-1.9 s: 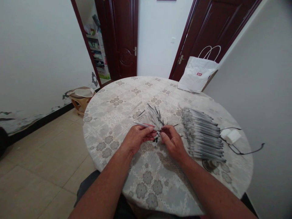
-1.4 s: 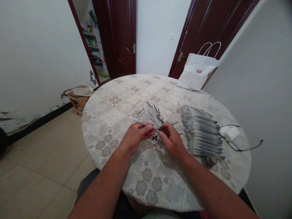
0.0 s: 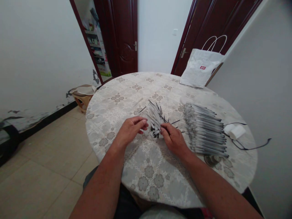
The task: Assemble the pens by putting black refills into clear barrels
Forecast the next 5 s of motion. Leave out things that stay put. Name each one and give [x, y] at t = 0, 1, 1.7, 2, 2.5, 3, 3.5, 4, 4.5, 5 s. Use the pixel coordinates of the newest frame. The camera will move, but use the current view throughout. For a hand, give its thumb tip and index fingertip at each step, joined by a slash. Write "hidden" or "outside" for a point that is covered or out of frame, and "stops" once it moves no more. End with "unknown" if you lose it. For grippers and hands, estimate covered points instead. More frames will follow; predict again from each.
clear pen barrel: [154, 118] [162, 114] [152, 123] [151, 122] [152, 122] [152, 123] [150, 124] [150, 124] [150, 123] [175, 120]
left hand: [146, 122]/[148, 123] [150, 138]/[153, 137] [141, 118]/[140, 115] [138, 116]/[135, 110] [140, 118]/[136, 110] [139, 118]/[136, 110] [140, 116]/[139, 112] [141, 116]/[143, 115] [143, 116]/[143, 114] [154, 123]/[153, 123]
right hand: [162, 130]/[159, 128] [168, 125]/[168, 123] [164, 130]/[162, 129] [164, 130]/[163, 129] [164, 130]/[163, 129] [165, 130]/[163, 129] [161, 132]/[160, 130] [161, 133]/[158, 130] [160, 130]/[157, 131] [184, 122]/[183, 122]

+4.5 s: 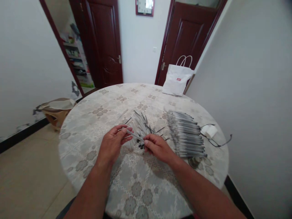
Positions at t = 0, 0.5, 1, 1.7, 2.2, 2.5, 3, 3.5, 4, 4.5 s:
clear pen barrel: [135, 136] [159, 130] [181, 114] hidden hidden hidden hidden hidden hidden hidden
clear pen barrel: hidden hidden hidden hidden hidden hidden hidden [127, 129] [126, 130] [135, 134]
left hand: [128, 129]/[129, 127] [140, 136]/[139, 135] [134, 133]/[132, 131] [128, 129]/[127, 129] [129, 129]/[128, 130] [130, 131]/[130, 131] [139, 138]/[141, 135] [129, 130]/[130, 129] [131, 130]/[130, 132] [136, 134]/[138, 134]
right hand: [145, 142]/[143, 143] [167, 130]/[166, 131] [186, 115]/[184, 115] [166, 126]/[163, 125] [149, 136]/[148, 133] [154, 132]/[152, 130] [153, 129]/[152, 130] [157, 132]/[157, 131] [157, 134]/[154, 131] [144, 140]/[143, 140]

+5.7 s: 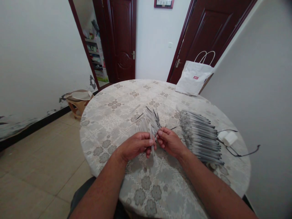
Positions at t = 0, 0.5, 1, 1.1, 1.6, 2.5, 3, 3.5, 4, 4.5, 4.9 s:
clear pen barrel: [152, 144] [139, 123] [138, 125] [137, 123] [144, 129] [138, 125] [142, 126] [143, 127] stops
black pen refill: [157, 127] [157, 125] [155, 125] [151, 124] hidden hidden hidden hidden hidden hidden hidden
left hand: [155, 141]/[156, 144] [138, 122]/[136, 124] [139, 122]/[137, 123] [138, 121]/[136, 123] [148, 130]/[147, 130] [144, 126]/[142, 126] [148, 129]/[146, 127] [149, 129]/[147, 127] stops
right hand: [159, 132]/[160, 133] [172, 123]/[174, 125] [170, 125]/[171, 126] [168, 127]/[168, 127] [157, 136]/[157, 134] [157, 136]/[155, 135] [156, 133]/[157, 132] [157, 134]/[157, 132] [160, 132]/[158, 137] [159, 133]/[158, 137] [158, 135]/[158, 132]

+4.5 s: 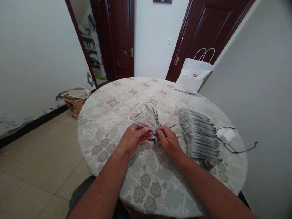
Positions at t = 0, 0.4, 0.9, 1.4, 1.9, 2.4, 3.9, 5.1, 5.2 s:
clear pen barrel: [143, 126] [143, 126] [144, 126] [143, 127] [144, 126] [154, 122] [147, 126] [156, 130] [172, 122]
left hand: [150, 129]/[148, 127] [149, 128]/[148, 127] [150, 128]/[148, 127] [150, 128]/[148, 127] [150, 128]/[148, 128] [155, 135]/[155, 134] [136, 119]/[135, 117] [149, 125]/[148, 124] [146, 123]/[145, 123]
right hand: [158, 132]/[157, 135] [157, 133]/[157, 131] [157, 134]/[157, 133] [158, 133]/[158, 135] [158, 133]/[158, 136] [162, 130]/[159, 129] [157, 135]/[156, 133] [165, 135]/[165, 134] [177, 128]/[175, 128]

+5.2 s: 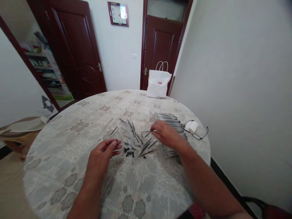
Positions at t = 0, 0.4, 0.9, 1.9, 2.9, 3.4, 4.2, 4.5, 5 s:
clear pen barrel: [145, 132] [167, 115] hidden hidden hidden hidden hidden hidden hidden
clear pen barrel: hidden hidden hidden hidden [109, 143] [107, 143] [123, 148] [114, 144] [109, 144]
left hand: [118, 142]/[119, 141] [111, 142]/[109, 141] [109, 149]/[108, 146] [108, 158]/[108, 154] [111, 142]/[108, 143] [109, 141]/[106, 142] [132, 149]/[130, 149] [118, 143]/[118, 145] [112, 142]/[111, 144]
right hand: [150, 137]/[149, 137] [173, 118]/[172, 118] [159, 126]/[157, 125] [148, 147]/[147, 148] [131, 157]/[131, 157] [133, 155]/[131, 156] [136, 148]/[132, 145] [143, 137]/[140, 134] [137, 154]/[133, 154]

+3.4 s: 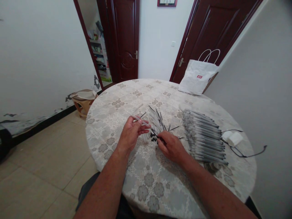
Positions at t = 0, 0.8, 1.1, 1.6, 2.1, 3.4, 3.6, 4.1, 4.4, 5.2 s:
clear pen barrel: [141, 122] [153, 131] [146, 124] [142, 123] [146, 126] [149, 126] stops
left hand: [143, 120]/[140, 120] [162, 135]/[159, 134] [149, 125]/[149, 126] [144, 122]/[143, 124] [151, 126]/[148, 126] [155, 128]/[151, 127] stops
right hand: [159, 140]/[157, 140] [166, 135]/[161, 131] [174, 127]/[170, 124] [162, 141]/[157, 140] [164, 135]/[163, 135] [162, 133]/[162, 131] [163, 131]/[162, 134] [163, 134]/[162, 135] [165, 132]/[163, 139] [163, 134]/[163, 136]

